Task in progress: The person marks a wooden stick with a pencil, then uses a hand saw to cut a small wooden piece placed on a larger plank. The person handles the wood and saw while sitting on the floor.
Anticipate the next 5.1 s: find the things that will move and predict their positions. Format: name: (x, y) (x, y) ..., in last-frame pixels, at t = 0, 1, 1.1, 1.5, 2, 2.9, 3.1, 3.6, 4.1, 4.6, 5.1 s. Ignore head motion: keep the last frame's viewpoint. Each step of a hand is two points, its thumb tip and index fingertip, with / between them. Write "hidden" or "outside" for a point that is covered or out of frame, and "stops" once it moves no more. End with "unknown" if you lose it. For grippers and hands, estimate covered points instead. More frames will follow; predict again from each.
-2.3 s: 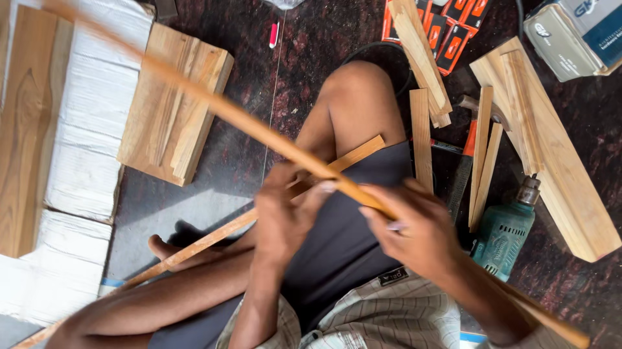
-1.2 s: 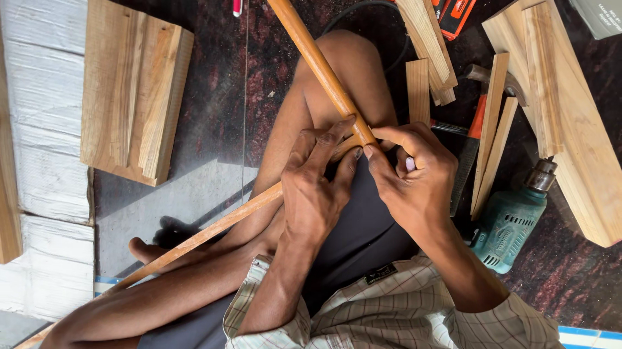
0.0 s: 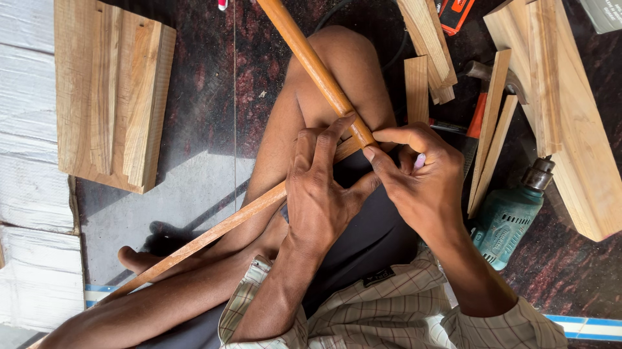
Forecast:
rounded varnished wooden stick: (355, 124) (346, 128) (339, 137) (313, 161) (296, 165) (296, 167) (296, 170) (295, 174) (399, 137) (531, 95) (550, 84)
long thin flat wooden strip: (199, 240) (206, 241) (199, 245) (195, 249) (189, 251) (190, 250) (192, 249) (192, 250) (203, 247) (224, 240) (232, 235)
pink dotted pen: (420, 161) (458, 175) (455, 168) (468, 198) (404, 194) (398, 188) (398, 191) (433, 172) (475, 171) (567, 127) (584, 117)
left hand: (389, 178)/(347, 115) (389, 179)/(350, 116) (389, 178)/(350, 116) (396, 179)/(354, 115) (393, 175)/(358, 114) (393, 175)/(358, 115) (393, 178)/(360, 115) (398, 178)/(359, 114) (368, 160)/(345, 120) (376, 163)/(366, 135) (390, 156)/(388, 131)
right hand: (372, 150)/(379, 137) (426, 158)/(424, 147) (423, 167)/(419, 151) (472, 185)/(442, 172) (387, 184)/(386, 162) (378, 175)/(375, 155) (380, 179)/(375, 159) (407, 172)/(405, 148) (442, 163)/(462, 141) (536, 125)/(560, 117) (546, 125)/(571, 106)

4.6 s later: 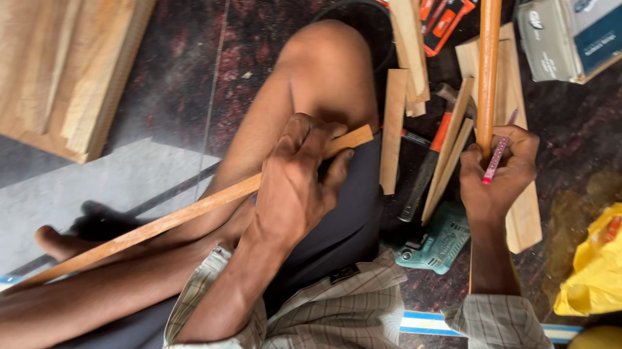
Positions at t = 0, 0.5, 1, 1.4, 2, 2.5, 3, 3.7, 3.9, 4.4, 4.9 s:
rounded varnished wooden stick: (486, 111) (500, 104) (522, 106) (532, 123) (561, 134) stops
long thin flat wooden strip: (175, 219) (184, 216) (190, 206) (186, 212) (172, 216) (195, 207) (193, 205) (211, 196) (210, 200) (232, 191) (227, 195)
pink dotted pen: (499, 151) (510, 145) (512, 158) (491, 192) (499, 162) (500, 185) (403, 172) (406, 169) stops
short pale wooden slat: (448, 170) (448, 170) (448, 170) (448, 170) (483, 149) (514, 172) (405, 155) (394, 141) stops
left hand: (347, 157)/(342, 127) (360, 152)/(362, 127) (381, 120)/(392, 99) (363, 132)/(372, 117) (370, 131)/(376, 98) (381, 124)/(387, 97) (390, 109)/(385, 105) (387, 115)/(383, 113) (387, 118)/(382, 119) (395, 120)/(393, 121) (395, 120)/(392, 121)
right hand: (475, 147)/(494, 142) (482, 149)/(502, 135) (489, 150)/(503, 142) (485, 164)/(504, 161) (458, 159)/(486, 156) (457, 188)/(492, 173) (366, 158)/(390, 130) (381, 150)/(385, 138) (382, 152)/(387, 141) stops

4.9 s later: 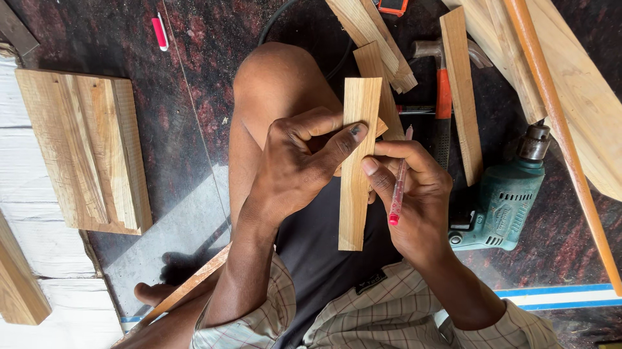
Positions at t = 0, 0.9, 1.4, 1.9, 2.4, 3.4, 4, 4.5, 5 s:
pink dotted pen: (401, 177) (394, 184) stops
left hand: (360, 132)/(366, 127) (353, 133)/(357, 132) (352, 132)/(356, 131) (349, 131)/(356, 131) (348, 132)/(352, 135) (349, 134)/(355, 130) stops
right hand: (368, 167)/(370, 149) (361, 172)/(362, 156) stops

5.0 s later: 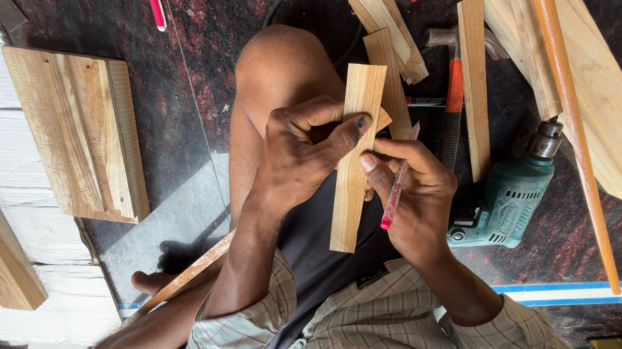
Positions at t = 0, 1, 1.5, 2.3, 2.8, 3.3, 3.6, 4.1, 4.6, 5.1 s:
long thin flat wooden strip: (209, 258) (209, 256) (205, 255) (204, 254) (205, 254) (205, 253) (204, 259) (197, 275) (196, 283) (189, 285)
pink dotted pen: (400, 177) (461, 195) (443, 173) (438, 186) (441, 179) (433, 207) (456, 152) (465, 149) (448, 139) (423, 135)
short pale wooden slat: (354, 159) (357, 158) (358, 155) (360, 153) (360, 154) (362, 152) (362, 153) (353, 151) (354, 163) (278, 208)
left hand: (364, 124)/(367, 120) (364, 123)/(368, 117) (365, 122)/(368, 114) (364, 122)/(369, 111) (364, 122)/(370, 110) (363, 119)/(369, 109) (365, 118)/(371, 110) (352, 119)/(362, 115) (353, 138)/(362, 131) (285, 159)/(297, 168)
right hand: (366, 164)/(369, 144) (423, 155)/(430, 135) (395, 136)/(402, 121) (404, 153)/(397, 138) (393, 141)/(387, 126) (393, 171)/(389, 159) (442, 141)/(438, 120) (436, 137)/(427, 121) (392, 132)/(385, 115) (378, 134)/(369, 120)

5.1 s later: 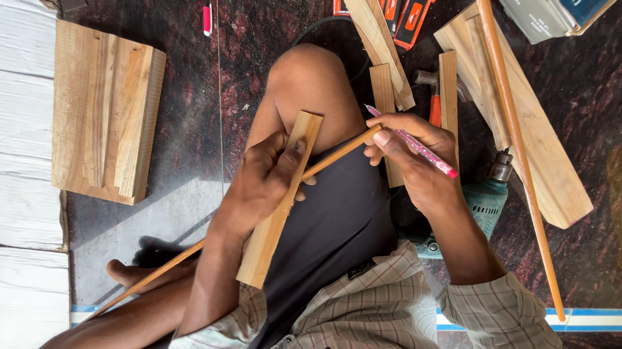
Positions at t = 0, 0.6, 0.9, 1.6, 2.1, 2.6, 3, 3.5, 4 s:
long thin flat wooden strip: (194, 249) (194, 246) (193, 246) (113, 274) (41, 246) (35, 256) (44, 262) (46, 265) (47, 258)
pink dotted pen: (412, 142) (447, 133) (439, 124) hidden hidden (391, 119) stops
short pale wooden slat: (280, 199) (284, 193) (282, 194) (252, 157) (198, 206) (187, 200) stops
left hand: (302, 144)/(308, 158) (317, 154)/(310, 155) (315, 153)/(310, 159) (264, 143)/(249, 142) (197, 199)/(186, 176) (109, 188)/(99, 177) (106, 202)/(98, 191) stops
right hand: (379, 135)/(372, 124) (414, 120)/(405, 113) (398, 124)/(391, 119) (341, 106)/(334, 99) (210, 2)/outside (201, 51)/(194, 47) (195, 70)/(188, 67) (191, 74)/(188, 73) (193, 78)/(188, 75)

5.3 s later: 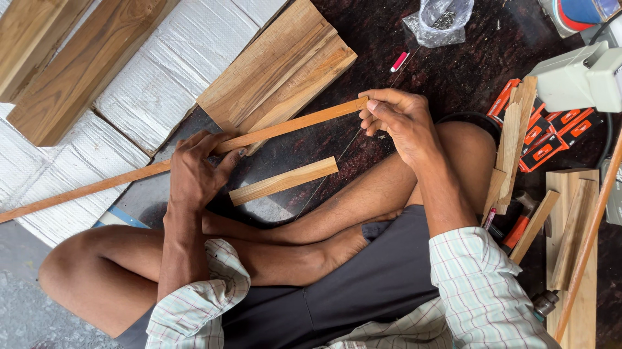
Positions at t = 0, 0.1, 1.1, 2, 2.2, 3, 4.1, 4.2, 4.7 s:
long thin flat wooden strip: (155, 169) (155, 170) (153, 176) (163, 181) (167, 184) (167, 190) (178, 183) stops
left hand: (243, 155)/(231, 136) (242, 153)/(229, 136) (243, 153)/(232, 136) (232, 135)/(217, 128) (238, 136)/(225, 132) (239, 141)/(227, 141) (292, 87)/(287, 78) stops
right hand: (369, 103)/(363, 96) (370, 104)/(363, 96) (369, 100)/(363, 89) (341, 50)/(340, 46) (339, 48)/(339, 49) (335, 50)/(337, 47) (336, 43)/(339, 47) (340, 46)/(340, 48) (338, 57)/(337, 46)

